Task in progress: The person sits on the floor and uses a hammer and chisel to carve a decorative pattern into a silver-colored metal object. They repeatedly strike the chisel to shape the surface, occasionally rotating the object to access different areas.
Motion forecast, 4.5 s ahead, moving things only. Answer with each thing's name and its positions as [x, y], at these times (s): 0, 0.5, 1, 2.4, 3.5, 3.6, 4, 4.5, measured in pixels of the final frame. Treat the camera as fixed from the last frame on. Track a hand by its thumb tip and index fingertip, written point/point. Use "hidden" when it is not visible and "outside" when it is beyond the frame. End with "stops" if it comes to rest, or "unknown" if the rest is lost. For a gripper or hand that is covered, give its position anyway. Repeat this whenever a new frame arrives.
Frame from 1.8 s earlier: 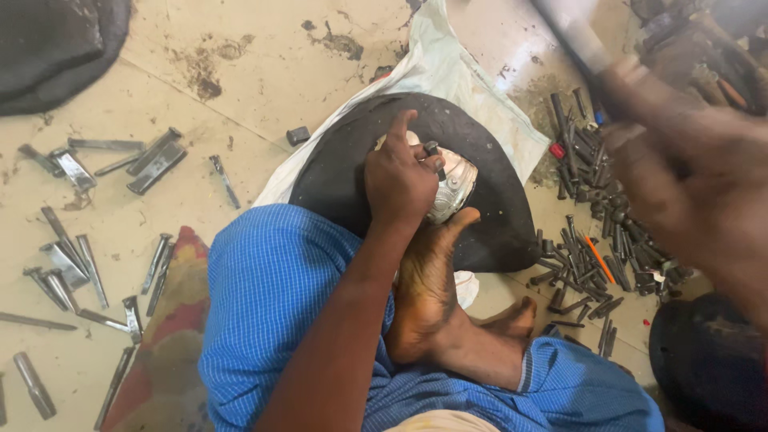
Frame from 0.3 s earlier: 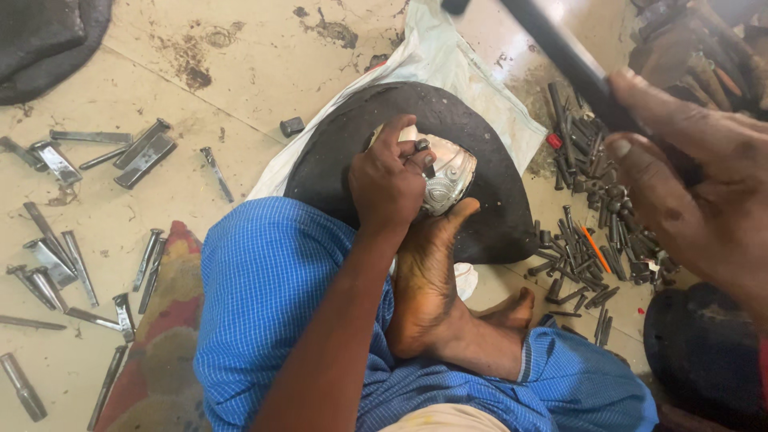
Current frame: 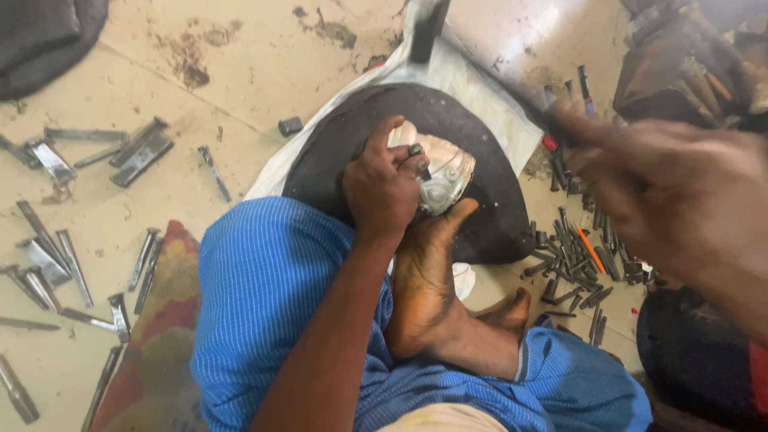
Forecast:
dark metal hammer: [514, 90] [470, 143] [493, 110] [533, 67] [521, 69] [483, 131] [510, 79] [486, 125]
left hand: [427, 157]/[399, 120] [420, 162]/[398, 129] [408, 167]/[389, 134] [421, 160]/[394, 124] [424, 154]/[394, 116] [425, 155]/[395, 118] [424, 149]/[392, 112] [428, 148]/[394, 108]
right hand: [567, 159]/[561, 117] [545, 204]/[519, 144] [550, 197]/[526, 146] [615, 170]/[615, 120] [572, 163]/[546, 124] [556, 175]/[524, 138] [577, 152]/[564, 121] [563, 167]/[547, 147]

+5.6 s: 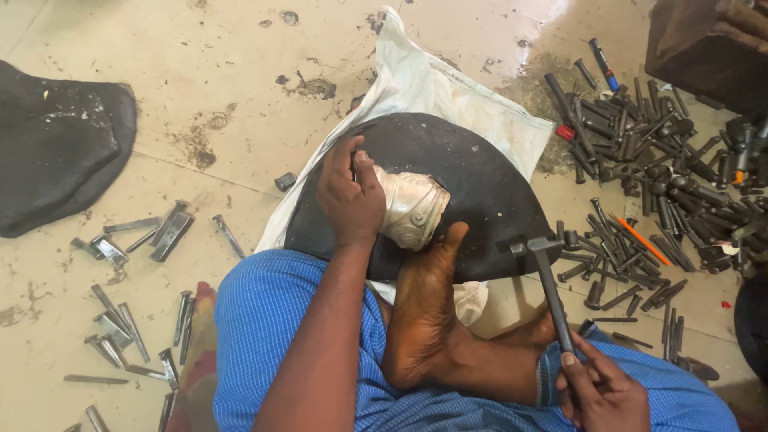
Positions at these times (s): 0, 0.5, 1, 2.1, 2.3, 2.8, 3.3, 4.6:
dark metal hammer: [552, 298] [544, 295] [539, 198] [598, 99] [583, 91] [546, 100] [554, 126] [511, 163]
small steel chisel: [364, 166] [349, 161] [436, 181] [434, 179] [434, 179] [436, 179] [427, 171] [435, 179]
left hand: [360, 155]/[361, 140] [360, 164]/[353, 150] [442, 177]/[429, 159] [439, 173]/[421, 142] [437, 175]/[418, 142] [442, 178]/[421, 140] [439, 168]/[414, 132] [445, 176]/[424, 141]
right hand: [569, 360]/[570, 337] [559, 362]/[562, 339] [571, 284]/[577, 238] [614, 138]/[599, 107] [627, 156]/[613, 114] [590, 161]/[574, 124] [611, 190]/[602, 156] [595, 224]/[587, 202]

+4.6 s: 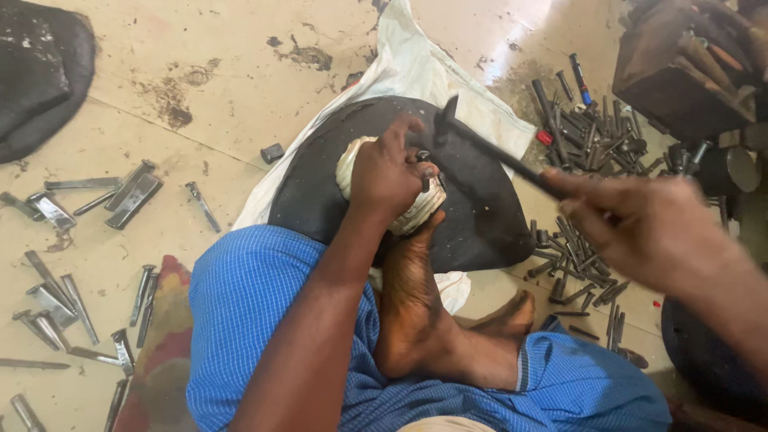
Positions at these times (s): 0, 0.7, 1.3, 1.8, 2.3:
dark metal hammer: [504, 158] [543, 114] [522, 135] [508, 141] [559, 75]
left hand: [435, 165]/[419, 128] [435, 164]/[418, 124] [430, 171]/[415, 128] [425, 172]/[407, 126] [424, 175]/[404, 134]
right hand: [577, 223]/[570, 202] [590, 178]/[581, 138] [578, 206]/[569, 177] [566, 215]/[558, 183] [623, 187]/[625, 145]

